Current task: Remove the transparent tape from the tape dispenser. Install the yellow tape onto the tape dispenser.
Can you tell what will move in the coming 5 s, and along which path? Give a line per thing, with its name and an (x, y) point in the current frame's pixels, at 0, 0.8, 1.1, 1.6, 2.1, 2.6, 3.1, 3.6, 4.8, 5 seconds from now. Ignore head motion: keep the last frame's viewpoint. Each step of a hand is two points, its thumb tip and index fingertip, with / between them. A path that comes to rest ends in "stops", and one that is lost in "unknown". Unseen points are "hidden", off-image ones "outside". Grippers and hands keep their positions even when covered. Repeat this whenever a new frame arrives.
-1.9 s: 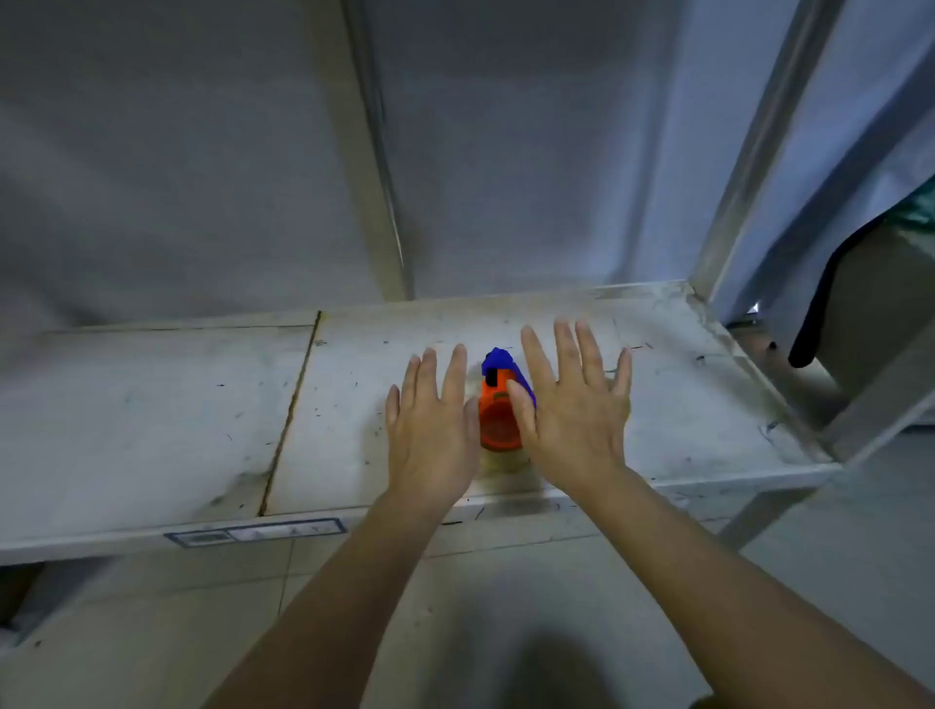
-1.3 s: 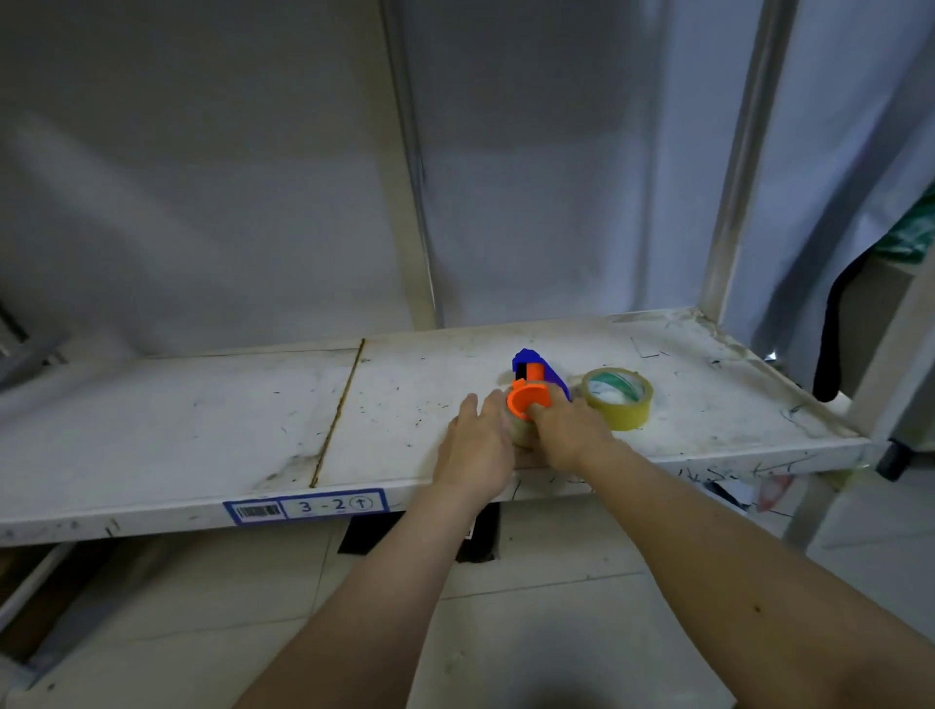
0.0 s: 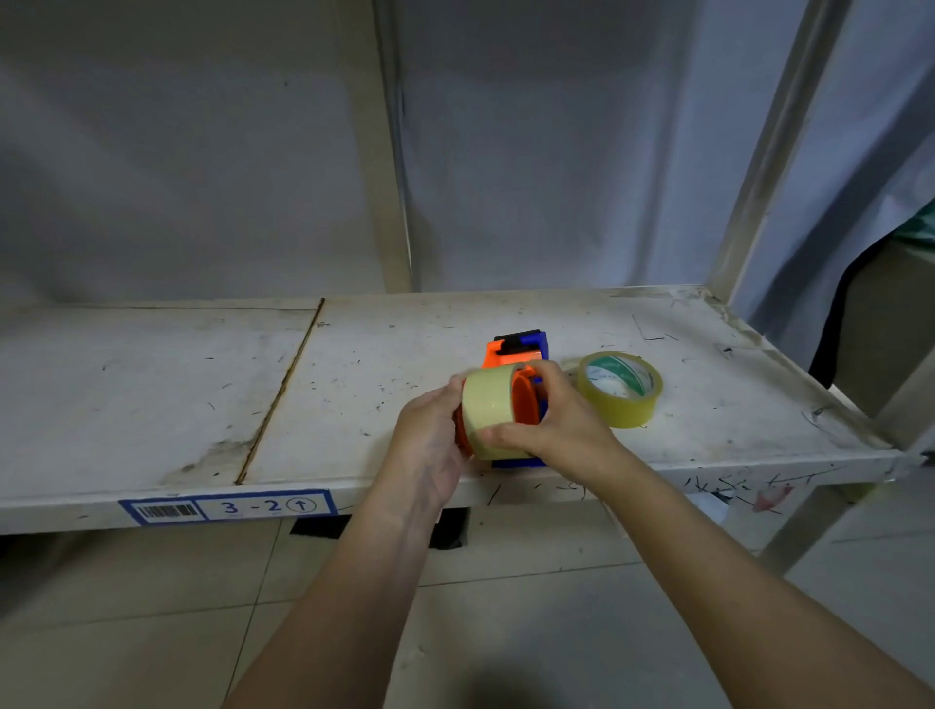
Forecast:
orange and blue tape dispenser: (511, 387) (444, 399) (442, 400) (438, 400) (434, 401) (432, 355) (413, 330) (414, 329) (487, 374) (475, 412)
transparent tape roll: (494, 412) (515, 375) (526, 385) (530, 375) stops
yellow tape roll: (618, 387) (618, 387) (618, 387) (618, 387) (615, 386) (495, 331) (477, 345) (459, 358) (469, 394) (454, 410)
left hand: (458, 377)/(487, 380) (382, 400)/(388, 399) unknown
right hand: (480, 432)/(508, 370) (512, 436)/(517, 323) (506, 401)/(545, 331) (563, 412)/(551, 354) (628, 400)/(626, 397) (514, 349)/(515, 368) (494, 369)/(484, 374) (473, 383)/(472, 403) (496, 349)/(496, 348) (510, 378)/(504, 391)

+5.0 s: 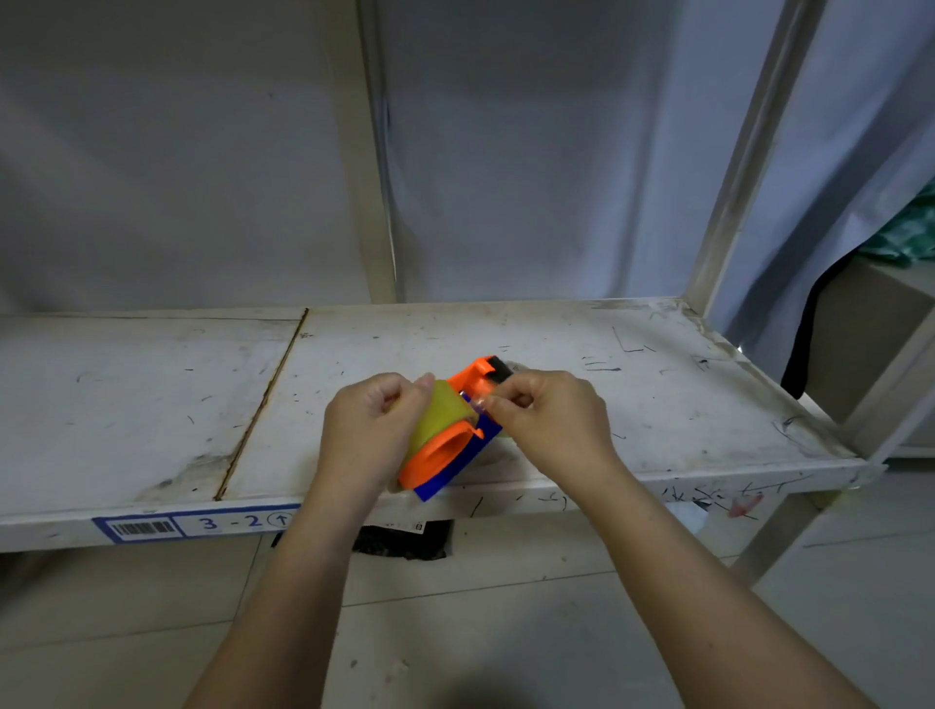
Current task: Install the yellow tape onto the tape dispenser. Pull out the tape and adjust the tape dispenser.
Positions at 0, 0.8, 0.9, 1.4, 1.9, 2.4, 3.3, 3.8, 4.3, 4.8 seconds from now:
orange and blue tape dispenser: (456, 428) (459, 443) (460, 442) (458, 444) (463, 443) (443, 438) (465, 398) (457, 396) (463, 406) (443, 398)
yellow tape roll: (435, 427) (438, 433) (439, 434) (440, 436) (443, 436) (416, 435) (462, 429) (465, 446) (473, 456) (450, 448)
left hand: (431, 366)/(428, 414) (454, 444)/(443, 410) (453, 441)/(440, 408) (452, 445)/(441, 404) (452, 450)/(441, 408) (442, 446)/(429, 396) (479, 399)/(458, 371) (469, 396)/(472, 388) (467, 405)/(469, 406) (455, 392)/(443, 393)
right hand: (491, 393)/(486, 405) (477, 407)/(481, 434) (482, 410)/(485, 435) (549, 390)/(548, 397) (561, 395)/(562, 402) (577, 411)/(573, 418) (497, 395)/(493, 418) (472, 395)/(477, 352) (478, 397)/(502, 424) (463, 407)/(471, 384)

